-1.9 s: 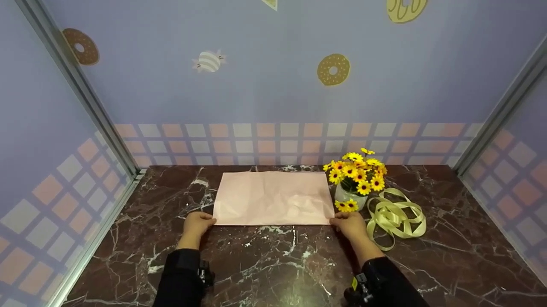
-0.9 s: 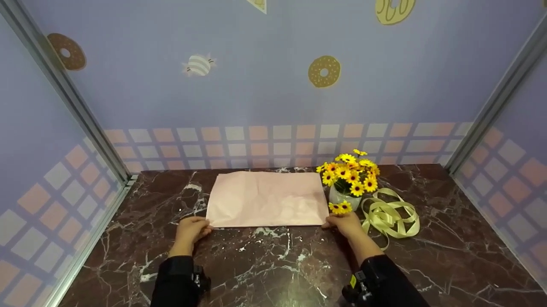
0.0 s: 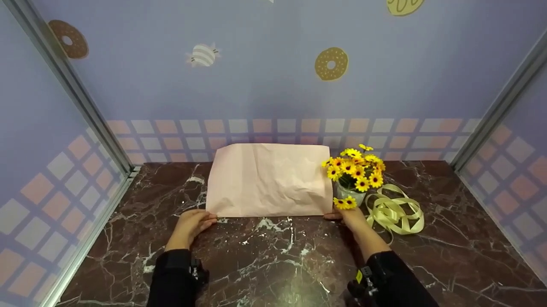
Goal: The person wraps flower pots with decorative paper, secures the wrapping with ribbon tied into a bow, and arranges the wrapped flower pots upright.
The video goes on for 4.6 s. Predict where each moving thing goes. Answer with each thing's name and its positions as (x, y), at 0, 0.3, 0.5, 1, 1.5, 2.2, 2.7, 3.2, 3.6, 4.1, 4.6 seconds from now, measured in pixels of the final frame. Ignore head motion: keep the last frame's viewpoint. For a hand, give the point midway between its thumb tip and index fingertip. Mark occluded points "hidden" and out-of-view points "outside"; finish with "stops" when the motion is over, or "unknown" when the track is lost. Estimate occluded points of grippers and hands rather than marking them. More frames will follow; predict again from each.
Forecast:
pink and purple wrapping paper: (270, 182) (267, 181) (266, 184) (269, 208) (275, 219) (276, 224) stops
left hand: (208, 208) (200, 205) (199, 204) (208, 208) (209, 212) (208, 209) (218, 211) (253, 216) (271, 233) stops
right hand: (328, 203) (327, 203) (327, 203) (332, 205) (333, 211) (336, 217) (342, 212) (355, 198) (354, 185) (350, 181) unknown

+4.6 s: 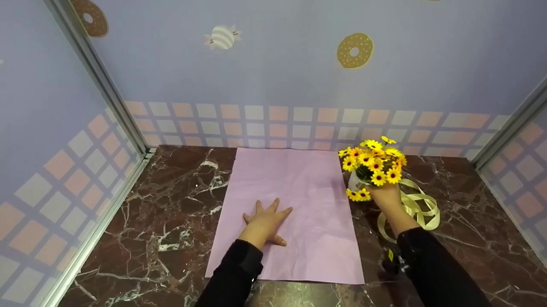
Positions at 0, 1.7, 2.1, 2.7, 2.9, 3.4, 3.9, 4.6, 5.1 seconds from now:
white pot of yellow flowers: hidden hidden (353, 184) (360, 183) (356, 181) (354, 183) (360, 187) (359, 192) (361, 195)
left hand: (286, 223) (324, 191) (324, 187) (329, 186) stops

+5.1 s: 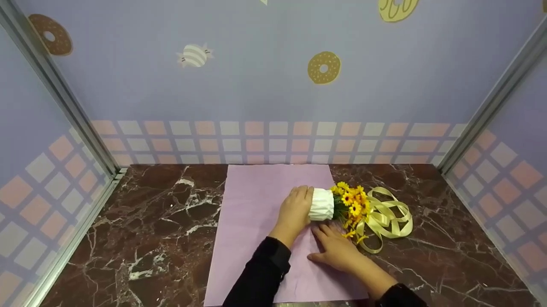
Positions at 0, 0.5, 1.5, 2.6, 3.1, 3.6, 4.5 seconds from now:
left hand: (306, 197) (306, 199) (278, 204) (217, 226) unknown
right hand: (307, 238) (318, 210) (301, 188) (304, 190) stops

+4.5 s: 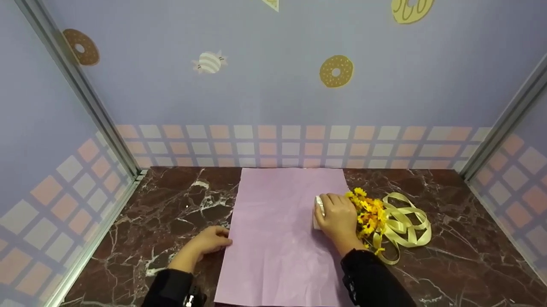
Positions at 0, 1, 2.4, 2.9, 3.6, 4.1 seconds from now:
pink and purple wrapping paper: (293, 232) (292, 232) (297, 235) (304, 236) (309, 227) (317, 220)
white pot of yellow flowers: (350, 214) (351, 218) (336, 235) stops
left hand: (229, 236) (228, 222) (262, 206) (278, 210) (303, 237) (298, 264)
right hand: (316, 196) (317, 196) (292, 187) (293, 175) (316, 166) (333, 176)

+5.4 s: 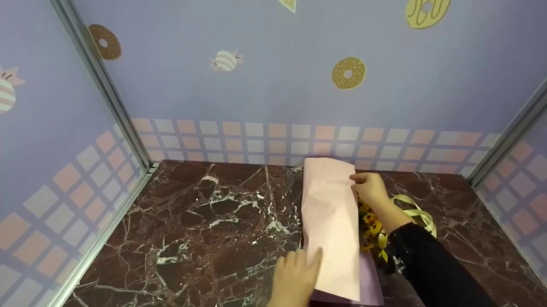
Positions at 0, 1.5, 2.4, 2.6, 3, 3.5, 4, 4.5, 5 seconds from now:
left hand: (316, 253) (313, 253) (323, 263) (323, 264) (327, 274) (328, 276) (328, 278) (319, 271) (316, 273)
right hand: (348, 178) (333, 185) (338, 187) (342, 189) (349, 197) (331, 199) (323, 216) stops

